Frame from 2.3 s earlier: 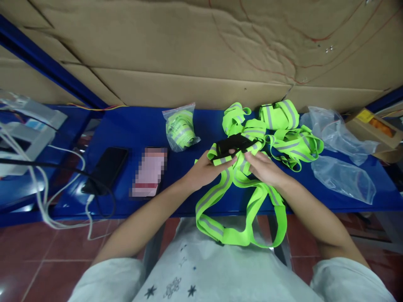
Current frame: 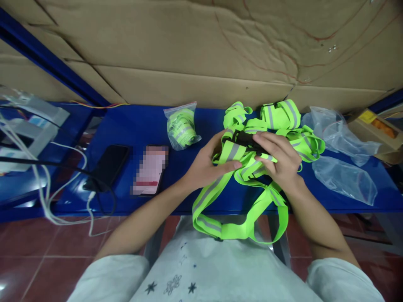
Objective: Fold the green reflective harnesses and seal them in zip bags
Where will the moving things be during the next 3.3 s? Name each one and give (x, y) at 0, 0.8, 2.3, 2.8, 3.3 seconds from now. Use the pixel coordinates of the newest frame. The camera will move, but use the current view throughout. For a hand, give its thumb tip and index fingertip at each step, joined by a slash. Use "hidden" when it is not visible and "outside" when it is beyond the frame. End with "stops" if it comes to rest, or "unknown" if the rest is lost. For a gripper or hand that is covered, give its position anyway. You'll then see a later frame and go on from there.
left hand: (242, 165)/(236, 139) (244, 168)/(224, 117) (243, 163)/(240, 155) (243, 165)/(243, 153) (249, 178)/(249, 169)
right hand: (254, 159)/(254, 136) (252, 150)/(245, 146) (250, 150)/(233, 154) (242, 165)/(241, 133) (247, 153)/(245, 154)

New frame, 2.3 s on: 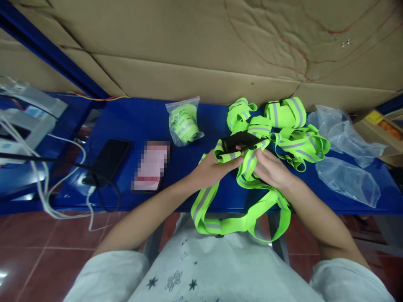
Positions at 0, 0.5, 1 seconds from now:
left hand: (249, 161)/(245, 153) (248, 164)/(248, 151) (253, 177)/(253, 168)
right hand: (256, 148)/(238, 152) (247, 164)/(247, 130) (252, 151)/(250, 152)

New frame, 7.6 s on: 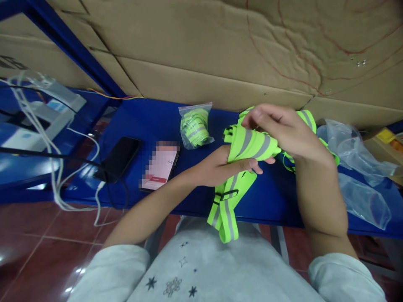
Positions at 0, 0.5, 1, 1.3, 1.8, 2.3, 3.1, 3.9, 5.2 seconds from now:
green reflective harness: (246, 153) (241, 147) (249, 152) (248, 154) (248, 163) (244, 155) (244, 152) (300, 126) (310, 120)
left hand: (263, 163)/(272, 164) (260, 164)/(263, 160) (262, 178)/(274, 165) (254, 188)/(272, 170) (250, 211)/(286, 189) (262, 175)/(264, 175) (249, 177)/(268, 164) (256, 170)/(259, 149) (256, 164)/(260, 145)
right hand: (251, 114)/(240, 127) (236, 137)/(234, 123) (249, 116)/(242, 115) (250, 116)/(242, 114) (245, 126)/(237, 116) (244, 128)/(238, 124) (237, 146)/(233, 123) (307, 121)/(315, 71) unknown

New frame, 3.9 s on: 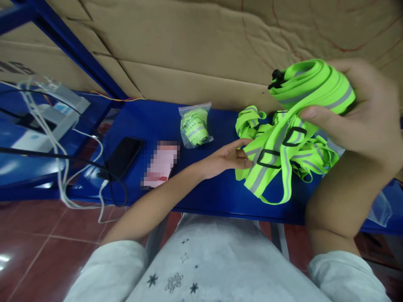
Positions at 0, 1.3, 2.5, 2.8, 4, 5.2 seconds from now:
green reflective harness: (293, 122) (304, 116) (240, 140) (239, 136) (240, 132) (236, 135)
left hand: (252, 166)/(256, 146) (252, 160)/(257, 142) (245, 156)/(253, 136) (251, 159)/(249, 145) (247, 152)/(242, 143) (246, 154)/(242, 143)

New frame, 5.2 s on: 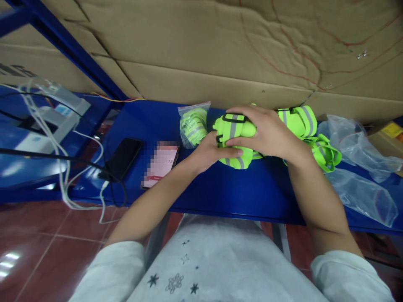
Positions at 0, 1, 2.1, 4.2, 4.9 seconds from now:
green reflective harness: (236, 134) (238, 134) (248, 122) (251, 171) (240, 151)
left hand: (246, 154)/(241, 142) (245, 148)/(247, 141) (244, 162)/(246, 121) (257, 190)/(252, 165) (248, 145)/(237, 138)
right hand: (226, 144)/(223, 114) (226, 135)/(226, 108) (244, 124)/(242, 89) unknown

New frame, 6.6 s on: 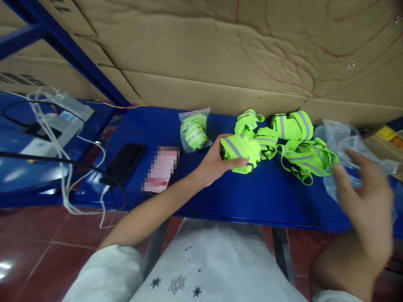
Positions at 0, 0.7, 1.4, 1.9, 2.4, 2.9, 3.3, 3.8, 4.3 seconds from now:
green reflective harness: (241, 152) (231, 161) (235, 169) (228, 159) (227, 156) (225, 154) (225, 153) (226, 155) (234, 162)
clear plastic zip bag: (346, 191) (373, 141) (257, 142) (259, 142) (257, 141) (257, 142) (256, 140) (255, 141) (252, 131)
left hand: (250, 163)/(235, 141) (232, 174)/(225, 143) (238, 179)/(233, 154) (235, 166)/(222, 149) (235, 162)/(230, 147) (233, 159)/(229, 146) (231, 156)/(228, 142) (234, 160)/(231, 145) (236, 171)/(232, 153)
right hand: (333, 168)/(346, 150) (331, 174)/(337, 160) (255, 166)/(254, 162) (250, 164)/(252, 161) (244, 165)/(251, 167) (243, 166)/(252, 170) (240, 168)/(245, 166) (244, 168)/(245, 168) (251, 164)/(253, 154)

